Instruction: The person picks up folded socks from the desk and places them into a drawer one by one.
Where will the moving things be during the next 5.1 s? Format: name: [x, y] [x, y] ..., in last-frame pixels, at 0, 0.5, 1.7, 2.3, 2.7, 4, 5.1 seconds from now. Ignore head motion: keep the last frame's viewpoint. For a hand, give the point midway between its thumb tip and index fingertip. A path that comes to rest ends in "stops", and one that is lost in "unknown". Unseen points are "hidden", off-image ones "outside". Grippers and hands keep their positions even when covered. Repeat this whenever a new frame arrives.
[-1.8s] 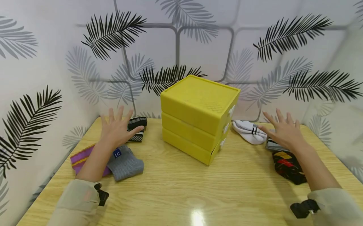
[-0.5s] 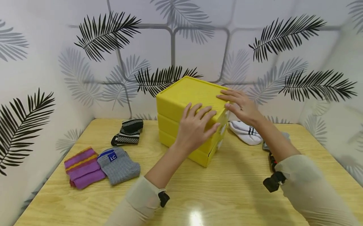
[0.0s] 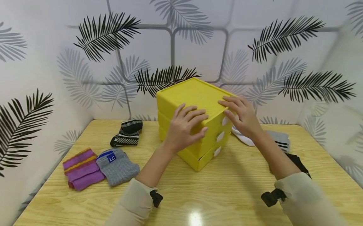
yellow three-drawer cabinet: [196, 121] [197, 122] [192, 119] [190, 115] [190, 115] [192, 100] [192, 100]
yellow drawer with white handle: [220, 122] [220, 122] [220, 122] [220, 122] [220, 122] [192, 117] [194, 125]
left hand: [206, 121] [187, 117] [185, 109] [182, 106] [183, 102] [174, 89] [175, 88]
right hand: [219, 107] [211, 112] [203, 110] [200, 106] [200, 106] [190, 117] [191, 129]

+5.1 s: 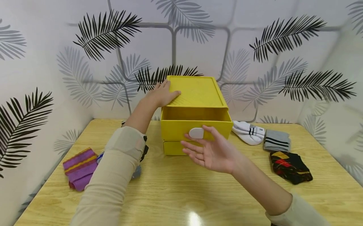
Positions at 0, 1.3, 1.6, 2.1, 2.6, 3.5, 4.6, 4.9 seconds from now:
yellow drawer with white handle: [196, 125] [198, 140] stops
black argyle folded socks: [291, 167] [291, 167] [291, 167] [291, 167] [291, 167] [283, 171] [281, 175] [279, 174]
right hand: [193, 129] [195, 160] [195, 164] [248, 162] [280, 160] [279, 164] [273, 162] [274, 160]

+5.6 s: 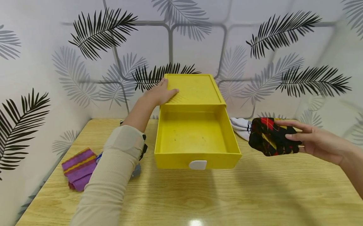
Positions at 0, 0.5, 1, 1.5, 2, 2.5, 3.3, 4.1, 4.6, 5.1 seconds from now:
black argyle folded socks: [273, 136] [255, 116] [215, 127] [208, 136] [206, 139] stops
right hand: [273, 126] [258, 108] [217, 119] [207, 132] [211, 133] [247, 109] unknown

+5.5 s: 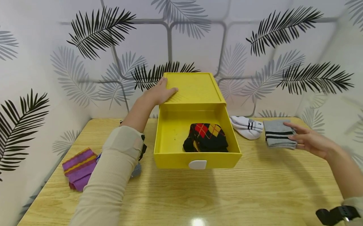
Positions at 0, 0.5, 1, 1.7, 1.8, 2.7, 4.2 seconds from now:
gray folded socks with black stripes: [280, 134] [277, 125] [268, 118] [232, 116] [221, 117] [174, 131] [175, 112]
right hand: [278, 127] [277, 120] [270, 112] [238, 108] [228, 109] [180, 124] [195, 160]

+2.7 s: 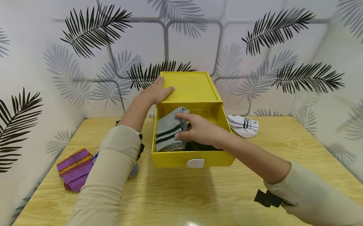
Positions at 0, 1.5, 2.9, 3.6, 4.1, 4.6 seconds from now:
yellow drawer with white handle: [194, 137] [194, 137] [192, 132] [191, 126] [190, 122] [190, 118]
gray folded socks with black stripes: [172, 131] [173, 111] stops
right hand: [177, 123] [192, 159] [193, 146] [190, 132] [189, 125] [188, 118]

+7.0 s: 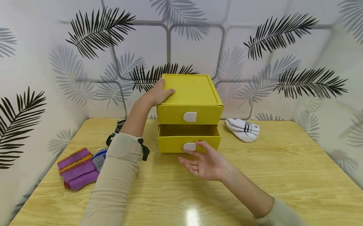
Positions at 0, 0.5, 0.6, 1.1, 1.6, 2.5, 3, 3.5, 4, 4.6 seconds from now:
yellow drawer with white handle: [189, 139] [190, 144] [190, 145] [192, 150] [191, 154] [189, 158] stops
white folded socks with black stripes: [243, 130] [243, 130] [243, 130] [243, 130] [243, 130] [243, 130] [243, 130] [239, 130] [240, 132] [237, 135]
right hand: [189, 143] [191, 151] [191, 152] [193, 162] [192, 169] [189, 180] [236, 115] [240, 123] [240, 128] [235, 131]

